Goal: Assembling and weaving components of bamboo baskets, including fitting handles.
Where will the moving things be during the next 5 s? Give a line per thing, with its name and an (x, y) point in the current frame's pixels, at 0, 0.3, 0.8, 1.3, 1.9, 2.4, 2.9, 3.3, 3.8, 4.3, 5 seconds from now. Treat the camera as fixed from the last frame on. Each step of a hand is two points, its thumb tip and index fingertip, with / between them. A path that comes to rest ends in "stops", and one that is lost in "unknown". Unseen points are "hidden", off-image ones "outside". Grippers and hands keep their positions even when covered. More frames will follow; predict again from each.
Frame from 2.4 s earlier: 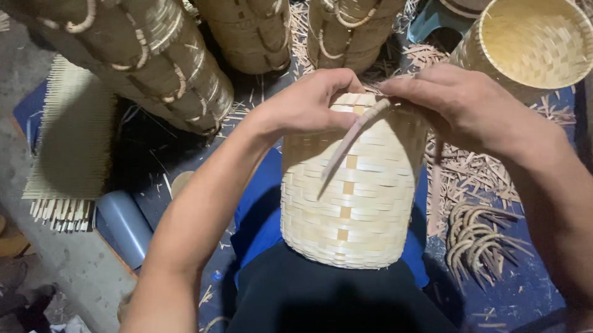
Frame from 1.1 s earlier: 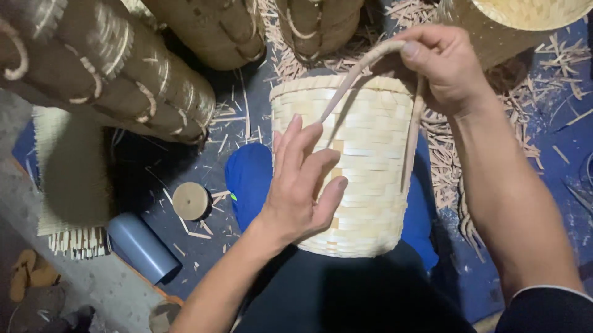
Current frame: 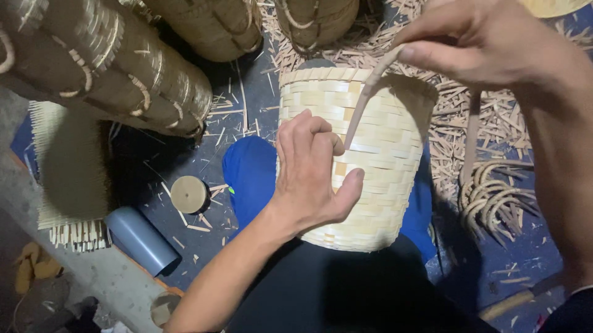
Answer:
woven bamboo basket: (357, 159) (360, 160) (359, 160) (350, 170) (353, 172) (354, 172) (355, 170) (354, 166) (352, 175) (355, 172) (367, 166)
U-shaped wrapped bamboo handle: (422, 42) (422, 48) (413, 62) (379, 93) (352, 86) (348, 91) (350, 89) (342, 78) (333, 82) (348, 90) (357, 103)
left hand: (355, 174)/(337, 147) (358, 184)/(334, 148) (362, 195)/(337, 173) (345, 167)/(319, 137) (327, 90)/(331, 77) (328, 91)/(335, 76) (331, 87)/(339, 75) (314, 62)/(338, 73) (298, 76)/(328, 86) (319, 74)/(342, 84) (339, 81)/(354, 82)
right hand: (411, 48)/(404, 45) (403, 61)/(400, 50) (398, 71)/(389, 63) (361, 106)/(355, 94) (376, 165)/(353, 97) (361, 166)/(362, 86) (362, 159)/(360, 89) (356, 93)/(366, 82) (346, 90)/(357, 83) (362, 104)/(375, 95) (365, 121)/(386, 132)

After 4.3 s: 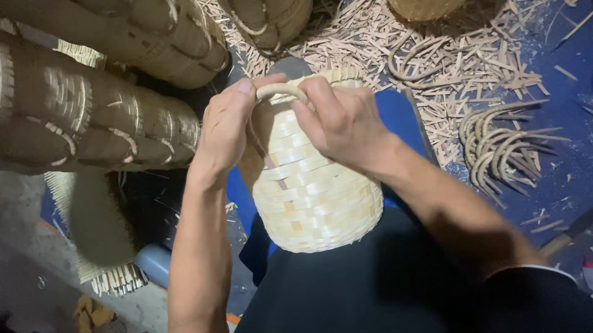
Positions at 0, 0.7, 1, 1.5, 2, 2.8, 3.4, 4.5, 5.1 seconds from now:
woven bamboo basket: (313, 168) (324, 160) (319, 162) (351, 135) (334, 149) (332, 147) (329, 144) (321, 139) (320, 143)
U-shaped wrapped bamboo handle: (281, 90) (294, 100) (276, 101) (249, 180) (255, 198) (258, 194) (256, 197) (249, 184) (247, 194)
left hand: (245, 84)/(279, 83) (265, 85)/(287, 79) (241, 92)/(256, 86) (249, 186)/(239, 155) (286, 175)/(272, 167) (285, 172)/(279, 162) (287, 177)/(276, 159) (290, 204)/(276, 194) (294, 208)/(275, 199)
right hand: (297, 100)/(305, 89) (309, 115)/(333, 120) (339, 98)/(351, 84) (367, 116)/(352, 72) (343, 127)/(336, 85) (339, 124)/(323, 88) (341, 120)/(322, 84) (330, 98)/(321, 80) (331, 109)/(321, 82)

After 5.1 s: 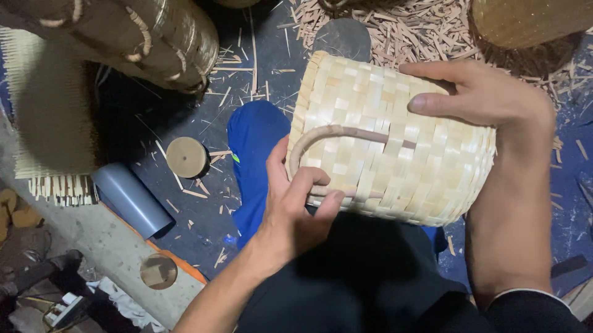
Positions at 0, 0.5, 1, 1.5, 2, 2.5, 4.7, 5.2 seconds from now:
woven bamboo basket: (391, 139) (393, 133) (382, 137) (367, 144) (390, 152) (392, 148) hidden outside
U-shaped wrapped bamboo handle: (295, 157) (299, 143) (311, 148) (294, 162) (307, 162) (288, 179) outside outside
left hand: (338, 194)/(327, 177) (332, 184)/(305, 140) (329, 188)/(285, 124) (299, 160)/(287, 123) (345, 158)/(330, 129) (302, 145)/(292, 102) outside outside
right hand: (413, 108)/(407, 74) (415, 96)/(409, 67) (425, 103)/(415, 70) (411, 117)/(409, 73) (410, 128)/(411, 81) (514, 89)/(472, 86) unknown

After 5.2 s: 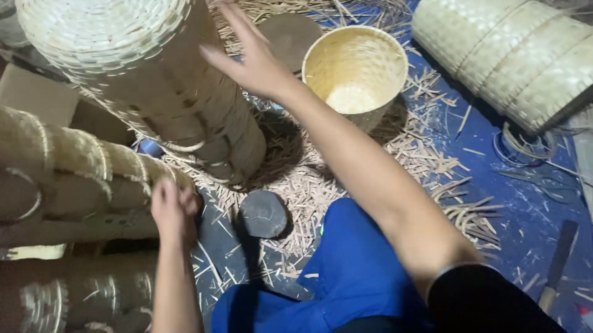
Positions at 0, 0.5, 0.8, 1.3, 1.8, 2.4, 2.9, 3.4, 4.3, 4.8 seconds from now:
woven bamboo basket: (354, 79) (328, 98) (299, 194) (297, 261) (329, 257) (338, 249) (300, 273) (264, 278) (269, 284) outside
left hand: (169, 184)/(166, 179) outside/(201, 330) (203, 310)/(200, 289) (296, 317)/(222, 277) outside/(223, 306) outside/(244, 330) (282, 323)/(278, 291) (210, 332)/(214, 319) outside outside
right hand: (212, 61)/(224, 14) (342, 111)/(349, 109) (344, 123)/(344, 131) (351, 157)/(328, 157) (369, 146)/(361, 166) (381, 177)/(350, 194) (392, 216)/(349, 184) (376, 217)/(373, 212) (392, 196)/(393, 191) (353, 180)/(351, 176)

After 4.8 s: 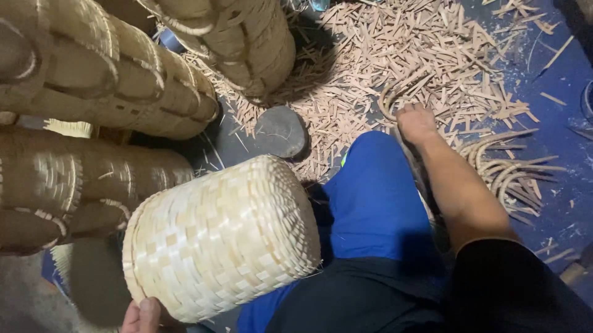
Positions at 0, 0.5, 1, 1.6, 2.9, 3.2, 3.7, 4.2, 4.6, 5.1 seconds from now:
woven bamboo basket: (221, 239) (238, 195) (281, 183) (302, 204) (270, 242) (263, 247) (260, 246) (270, 255) (271, 252) (265, 247)
U-shaped wrapped bamboo handle: (385, 104) (388, 145) (370, 138) (349, 164) (301, 111) (112, 316) (184, 256) (196, 220) (192, 226) (197, 219)
left hand: (150, 299)/(155, 285) (165, 241)/(174, 231) (196, 216)/(211, 198) (218, 213)/(223, 202) (239, 215)/(239, 195) (236, 216)/(235, 184) (226, 215)/(227, 189) (238, 212)/(229, 184) (247, 225)/(228, 183) (249, 220)/(208, 177)
right hand: (403, 122)/(401, 117) (399, 159)/(405, 142) (388, 150)/(384, 138) (378, 174)/(371, 151) (420, 87)/(420, 46) (265, 223)/(242, 199) (283, 168)/(264, 157) (268, 149)/(260, 141) (261, 161)/(247, 156) (266, 158)/(253, 150)

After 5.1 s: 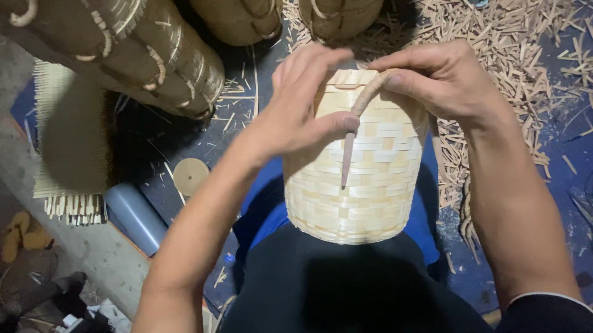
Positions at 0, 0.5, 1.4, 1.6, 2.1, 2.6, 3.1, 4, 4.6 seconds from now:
woven bamboo basket: (354, 159) (357, 154) (361, 149) (361, 146) (367, 144) (362, 146) (365, 148) (357, 141) (348, 157)
U-shaped wrapped bamboo handle: (391, 74) (421, 38) (439, 46) (435, 41) (457, 37) (459, 42) (425, 63) (409, 73) (368, 86)
left hand: (356, 126)/(341, 63) (347, 164)/(345, 143) (358, 165)/(339, 144) (359, 165)/(340, 142) (364, 167)/(346, 143) (363, 163)/(344, 139) (367, 168)/(346, 144) (358, 180)/(332, 160) (350, 116)/(342, 69)
right hand: (389, 82)/(378, 68) (429, 37)/(417, 37) (431, 51)/(431, 40) (427, 50)/(425, 35) (455, 41)/(445, 32) (455, 42)/(445, 37) (416, 68)/(415, 56) (401, 84)/(395, 77) (355, 100)/(349, 79)

